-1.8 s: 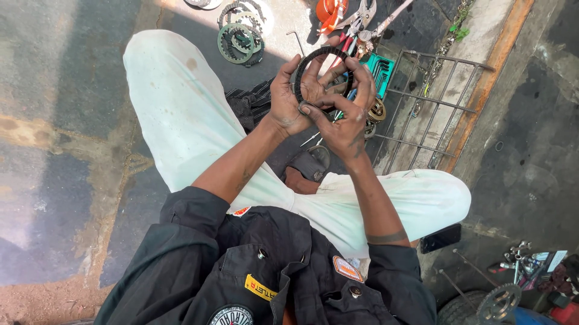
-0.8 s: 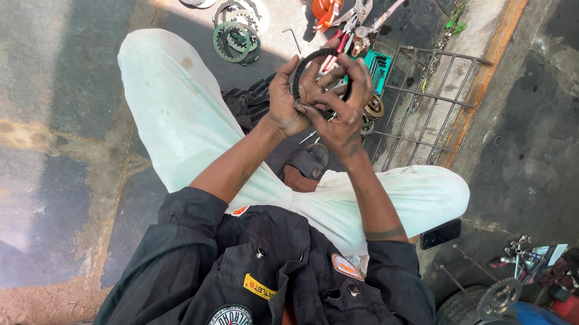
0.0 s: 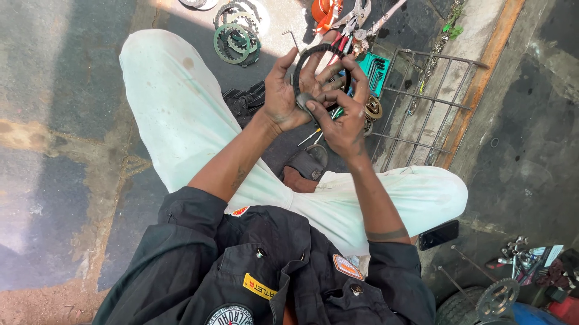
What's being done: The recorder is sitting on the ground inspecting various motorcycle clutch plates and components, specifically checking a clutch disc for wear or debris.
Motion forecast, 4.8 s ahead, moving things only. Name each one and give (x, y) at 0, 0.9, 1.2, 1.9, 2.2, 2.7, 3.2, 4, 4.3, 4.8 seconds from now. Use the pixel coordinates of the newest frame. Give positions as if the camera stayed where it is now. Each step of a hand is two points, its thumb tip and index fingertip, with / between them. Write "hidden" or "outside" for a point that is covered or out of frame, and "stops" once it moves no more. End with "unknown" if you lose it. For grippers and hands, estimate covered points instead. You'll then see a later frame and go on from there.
black clutch friction ring: (323, 77) (333, 93) (332, 89) (327, 87) (323, 80) (314, 72) (321, 85) (314, 81) (315, 83) (310, 78)
small gray piece of sandpaper: (306, 100) (347, 79) (346, 83) (303, 102) (305, 102) (301, 105) (293, 96) (292, 103) (290, 99) (294, 106)
left hand: (291, 49)/(335, 36) (294, 48)/(343, 46) (303, 61)/(342, 61) (302, 58)/(343, 49) (295, 52)/(339, 46) (284, 48)/(327, 32) (295, 62)/(336, 54) (286, 58)/(327, 42) (286, 59)/(328, 48) (281, 55)/(323, 43)
right hand: (307, 106)/(316, 101) (348, 87)/(348, 91) (344, 91)/(341, 95) (303, 106)/(312, 96) (302, 106)/(314, 99) (300, 109)/(306, 99) (296, 102)/(304, 94) (292, 109)/(301, 100) (290, 105)/(297, 95) (298, 111)/(306, 100)

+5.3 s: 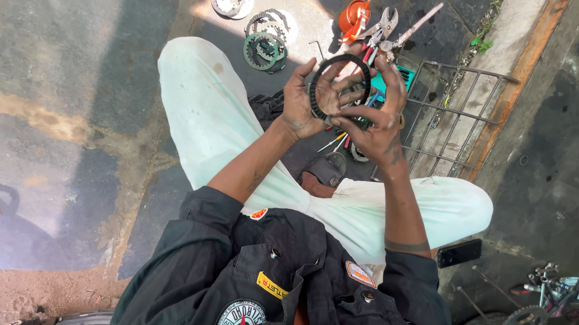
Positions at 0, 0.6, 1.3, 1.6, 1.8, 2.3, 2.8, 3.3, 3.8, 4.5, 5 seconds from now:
black clutch friction ring: (340, 87) (343, 86) (348, 87) (349, 90) (355, 97) (355, 99) (355, 98) (352, 89) (351, 89) (345, 78) (352, 95)
small gray piece of sandpaper: (331, 119) (336, 120) (330, 112) (324, 114) (326, 106) (327, 106) (328, 110) (327, 112) (385, 105) (363, 103) (325, 115)
left hand: (311, 59)/(358, 54) (317, 59)/(353, 50) (320, 65)/(361, 60) (320, 66)/(368, 62) (326, 75)/(365, 74) (330, 76)/(372, 73) (331, 73)/(370, 74) (325, 66)/(364, 63) (325, 56)/(369, 57) (311, 51)/(366, 45) (324, 70)/(369, 74)
right hand: (332, 124)/(342, 110) (336, 127)/(339, 117) (329, 119)/(338, 112) (325, 119)/(334, 113) (325, 111)/(336, 105) (326, 111)/(337, 106) (330, 114)/(338, 108) (328, 117)/(337, 111) (384, 109)/(390, 101) (364, 105)/(371, 101) (325, 120)/(336, 113)

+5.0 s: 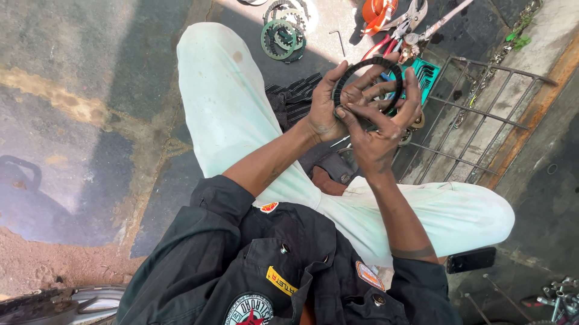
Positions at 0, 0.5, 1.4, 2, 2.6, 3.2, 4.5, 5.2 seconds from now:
black clutch friction ring: (368, 90) (371, 91) (378, 93) (376, 101) (369, 87) (367, 89) (360, 85) (367, 94)
small gray piece of sandpaper: (339, 110) (344, 104) (351, 103) (344, 103) (349, 111) (340, 113) (358, 117) (381, 81)
left hand: (340, 63)/(388, 67) (345, 62)/(394, 63) (355, 61)/(385, 67) (354, 71)/(394, 76) (346, 56)/(390, 53) (344, 57)/(388, 58) (336, 53)/(379, 55) (343, 66)/(385, 68)
right hand: (339, 115)/(350, 109) (343, 110)/(355, 102) (349, 111)/(361, 99) (347, 110)/(358, 101) (350, 116)/(363, 103) (341, 118)/(350, 108) (355, 121)/(365, 108) (380, 83)/(388, 81)

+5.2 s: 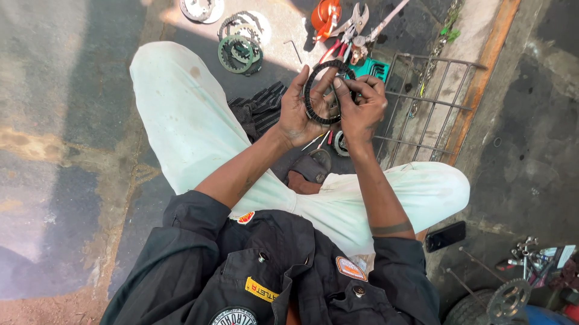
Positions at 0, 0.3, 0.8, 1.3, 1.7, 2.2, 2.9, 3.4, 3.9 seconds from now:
black clutch friction ring: (329, 92) (336, 88) (369, 83) (353, 70) (357, 50) (356, 39) (337, 34) (338, 43) (334, 88)
small gray piece of sandpaper: (340, 79) (368, 82) (413, 99) (364, 75) (326, 85) (337, 78) (352, 68) (363, 65) (373, 83)
left hand: (304, 69)/(342, 67) (302, 55)/(354, 55) (333, 44)/(395, 63) (317, 27)/(382, 44) (325, 13)/(386, 25) (324, 17)/(382, 27) (305, 11)/(364, 17) (301, 13)/(348, 14) (309, 29)/(368, 59)
right hand: (340, 81)/(346, 78) (367, 84)/(373, 77) (409, 105)/(417, 97) (362, 81)/(373, 70) (331, 91)/(339, 77) (339, 81)/(347, 67) (345, 77)/(352, 69) (366, 72)/(368, 63) (369, 87)/(373, 78)

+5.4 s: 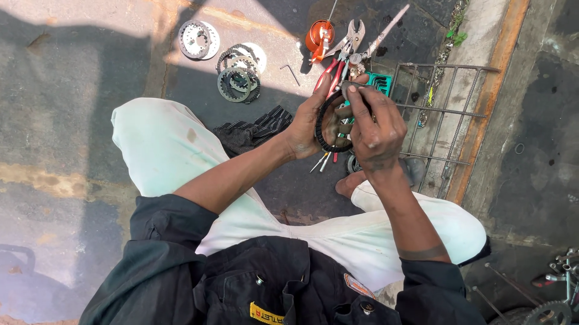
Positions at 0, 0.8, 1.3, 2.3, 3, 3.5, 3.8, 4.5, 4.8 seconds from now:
black clutch friction ring: (341, 121) (341, 116) (331, 117) (333, 116) (335, 119) (329, 120) (324, 123) (329, 115) (327, 110)
small gray piece of sandpaper: (353, 88) (361, 82) (335, 92) (347, 85) (354, 82) (327, 97) (328, 94) (349, 76) (361, 71)
left hand: (324, 76)/(368, 79) (308, 71)/(359, 72) (307, 75)/(356, 76) (303, 73)/(356, 71) (307, 75)/(359, 80) (290, 70)/(363, 83) (289, 67)/(360, 81) (291, 60)/(354, 76) (308, 62)/(357, 76)
right hand: (358, 103)/(352, 85) (356, 103)/(345, 85) (338, 110)/(327, 95) (343, 112)/(332, 93) (350, 106)/(343, 91) (322, 121)/(311, 115) (320, 120)/(309, 116) (338, 109)/(326, 100) (344, 100)/(332, 91)

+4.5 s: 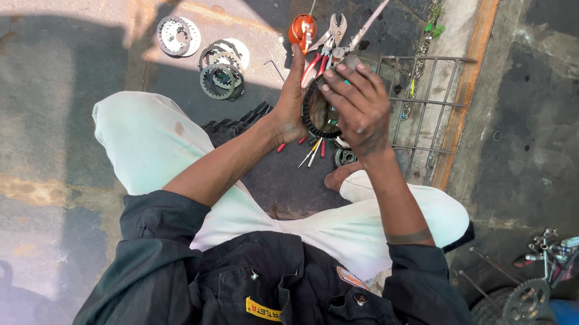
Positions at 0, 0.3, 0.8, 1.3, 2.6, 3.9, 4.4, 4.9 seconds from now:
small gray piece of sandpaper: (345, 64) (357, 59) (359, 82) (350, 72) (336, 74) (351, 69) (339, 73) (325, 77)
left hand: (288, 50)/(349, 65) (305, 51)/(353, 65) (310, 58)/(346, 45) (327, 86)/(354, 57) (309, 64)/(350, 57) (312, 69)/(347, 64) (312, 67)/(348, 63) (311, 65)/(346, 57)
right hand: (336, 97)/(323, 90) (341, 88)/(330, 80) (365, 81)/(364, 67) (355, 88)/(352, 76) (331, 95)/(322, 78) (352, 91)/(345, 68) (329, 98)/(320, 82) (324, 98)/(314, 83)

